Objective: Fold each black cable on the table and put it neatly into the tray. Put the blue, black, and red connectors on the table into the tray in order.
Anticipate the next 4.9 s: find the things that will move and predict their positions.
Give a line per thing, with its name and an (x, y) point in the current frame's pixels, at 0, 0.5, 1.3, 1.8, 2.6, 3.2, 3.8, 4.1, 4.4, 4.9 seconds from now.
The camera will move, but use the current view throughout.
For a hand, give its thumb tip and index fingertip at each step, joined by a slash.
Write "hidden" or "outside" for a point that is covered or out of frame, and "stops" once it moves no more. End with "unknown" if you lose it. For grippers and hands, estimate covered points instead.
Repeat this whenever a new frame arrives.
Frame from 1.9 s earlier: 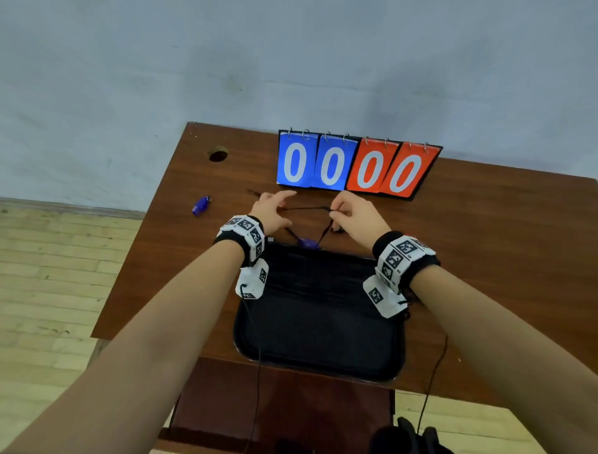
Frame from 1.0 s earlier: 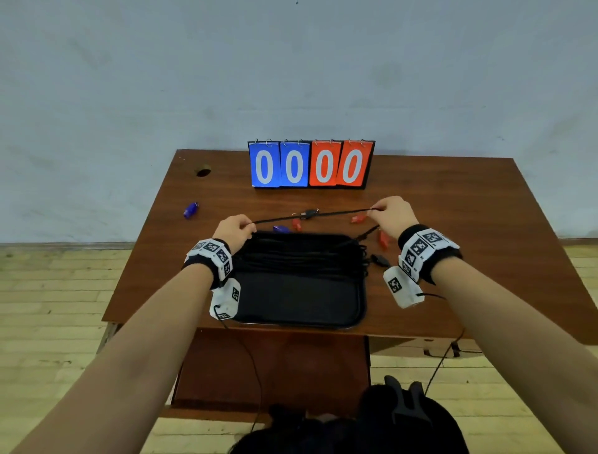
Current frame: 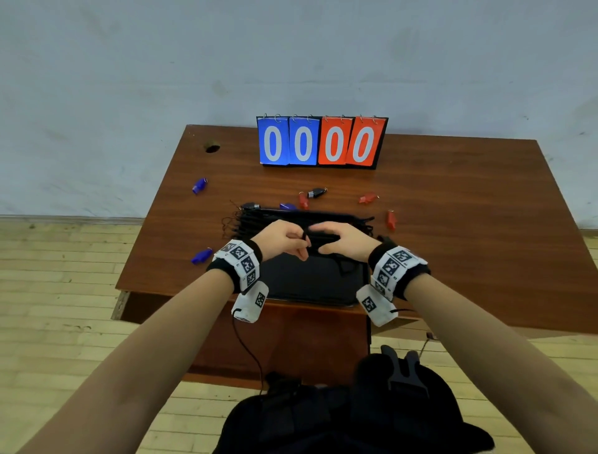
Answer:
black cable: (312, 240) (300, 234) (313, 245) (296, 242) (297, 255) (297, 252) (298, 252) (296, 252) (296, 252) hidden
left hand: (305, 243)/(309, 245) (295, 216)/(300, 219) (299, 236)/(306, 236) (258, 231)/(259, 232) (233, 246)/(234, 247) (236, 242)/(234, 241) (232, 243)/(228, 240) (229, 245)/(222, 240) (215, 248)/(208, 241) (187, 265)/(181, 255)
right hand: (320, 250)/(309, 232) (299, 248)/(295, 251) (311, 228)/(305, 240) (335, 234)/(336, 249) (364, 265)/(363, 266) (365, 258)/(365, 259) (368, 258)/(367, 254) (372, 256)/(375, 251) (352, 244)/(356, 237) (229, 254)/(228, 245)

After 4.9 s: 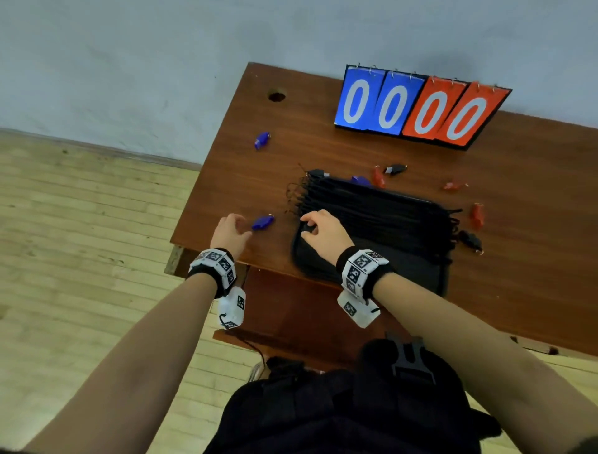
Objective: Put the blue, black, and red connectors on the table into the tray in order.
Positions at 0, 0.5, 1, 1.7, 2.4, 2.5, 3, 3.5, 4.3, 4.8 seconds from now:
blue connector: (263, 222) (262, 222) (265, 227) (313, 245) stops
left hand: (250, 231)/(243, 219) (254, 229)/(258, 216) (258, 235)/(260, 225) (310, 255)/(305, 242) (310, 256)/(304, 243) (310, 257)/(303, 243) (302, 251)/(293, 237) (249, 174)/(246, 160) (259, 152)/(258, 135) (259, 152)/(256, 145)
right hand: (303, 230)/(301, 219) (263, 229)/(270, 216) (264, 231)/(269, 218) (319, 245)/(318, 233) (315, 246)/(312, 231) (314, 246)/(312, 231) (322, 239)/(321, 223) (269, 177)/(271, 165) (265, 146)/(268, 131) (263, 146)/(263, 135)

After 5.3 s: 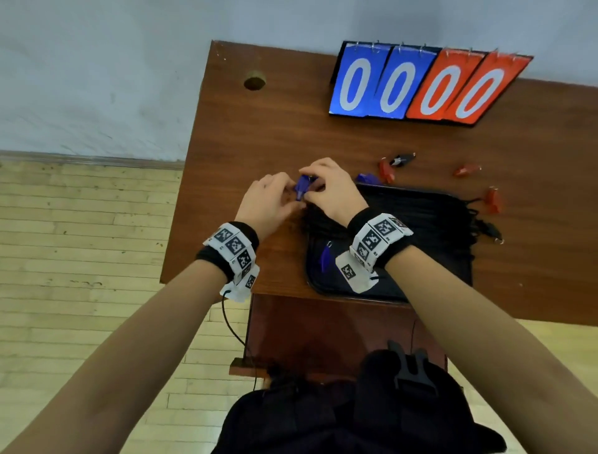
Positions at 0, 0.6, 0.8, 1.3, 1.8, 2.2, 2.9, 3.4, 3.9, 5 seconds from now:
blue connector: (302, 186) (350, 268) (347, 265) (342, 262) (343, 261) (340, 258) (339, 262) (337, 261) (337, 261) (342, 258)
left hand: (302, 202)/(292, 191) (347, 283)/(339, 265) (345, 277)/(338, 261) (341, 280)/(335, 252) (338, 274)/(340, 250) (338, 274)/(339, 248) (340, 276)/(336, 252) (323, 277)/(319, 249) (323, 274)/(323, 248) (362, 229)/(357, 201)
right hand: (305, 196)/(300, 174) (352, 271)/(345, 252) (350, 267)/(344, 249) (357, 259)/(348, 247) (357, 249)/(344, 245) (357, 253)/(343, 251) (344, 256)/(340, 251) (342, 258)/(341, 254) (340, 258)/(341, 253) (392, 225)/(389, 218)

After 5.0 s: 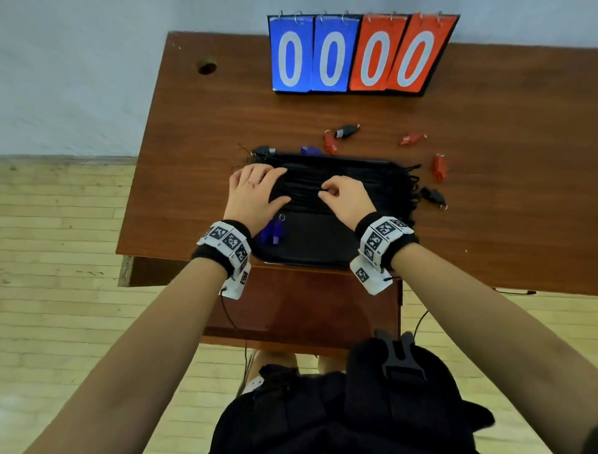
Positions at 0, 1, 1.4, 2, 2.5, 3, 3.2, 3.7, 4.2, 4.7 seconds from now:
blue connector: (311, 150) (312, 148) (307, 142) (315, 154) (313, 235) (304, 232) (303, 233) (297, 237) (294, 238) (291, 235)
left hand: (286, 194)/(282, 168) (302, 146)/(306, 136) (296, 137)/(308, 133) (311, 157)/(309, 149) (313, 243)/(308, 235) (306, 237)/(298, 238) (305, 240)/(294, 226) (294, 249)/(293, 223) (293, 250)/(293, 222) (288, 246)/(289, 217)
right hand: (320, 191)/(322, 186) (308, 151)/(321, 150) (309, 150)/(313, 145) (324, 151)/(318, 147) (313, 226)/(313, 222) (305, 232)/(305, 226) (304, 230)/(304, 226) (297, 228)/(294, 229) (295, 229)/(297, 225) (291, 224)/(294, 220)

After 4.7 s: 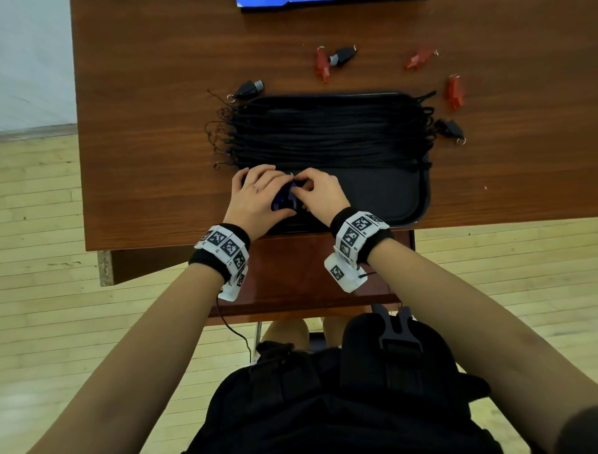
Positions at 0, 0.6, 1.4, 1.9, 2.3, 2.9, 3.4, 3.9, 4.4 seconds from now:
black connector: (249, 89) (249, 89) (249, 89) (249, 89) (249, 89) (249, 89) (245, 90) (244, 87) (262, 80)
left hand: (292, 211)/(288, 177) (288, 213)/(286, 184) (295, 212)/(291, 178) (296, 214)/(292, 174) (279, 209)/(272, 167) (235, 129)/(225, 92) (230, 82)/(226, 67) (234, 84)/(236, 77) (240, 75)/(250, 69)
right hand: (292, 185)/(294, 179) (289, 189)/(291, 183) (297, 192)/(298, 181) (295, 191)/(298, 182) (300, 181)/(304, 171) (280, 126)/(282, 115) (244, 85)/(247, 75) (250, 88)/(250, 81) (265, 88)/(266, 74)

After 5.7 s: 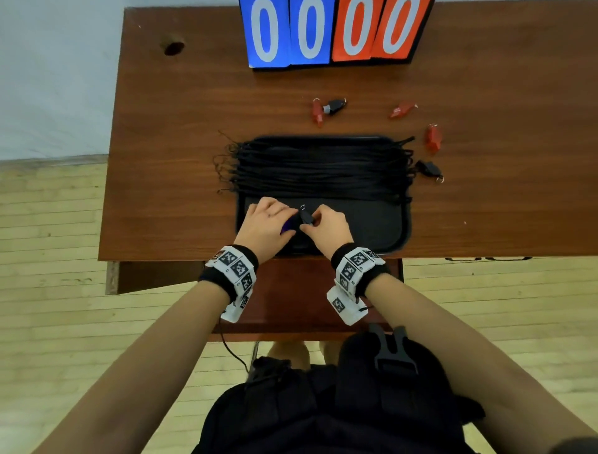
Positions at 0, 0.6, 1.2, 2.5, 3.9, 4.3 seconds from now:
black connector: (306, 217) (302, 229) (297, 223) hidden hidden hidden
black connector: (429, 169) (429, 169) (429, 169) (424, 168) (359, 183) (330, 218)
left hand: (292, 232)/(293, 211) (298, 243)/(296, 213) (294, 237)/(294, 209) (386, 182)/(386, 154) (361, 188)/(354, 185) (329, 232)/(328, 209)
right hand: (302, 225)/(313, 222) (305, 224)/(306, 215) (299, 220)/(301, 215) (426, 173)/(429, 168) (368, 185)/(362, 175) (335, 204)/(335, 202)

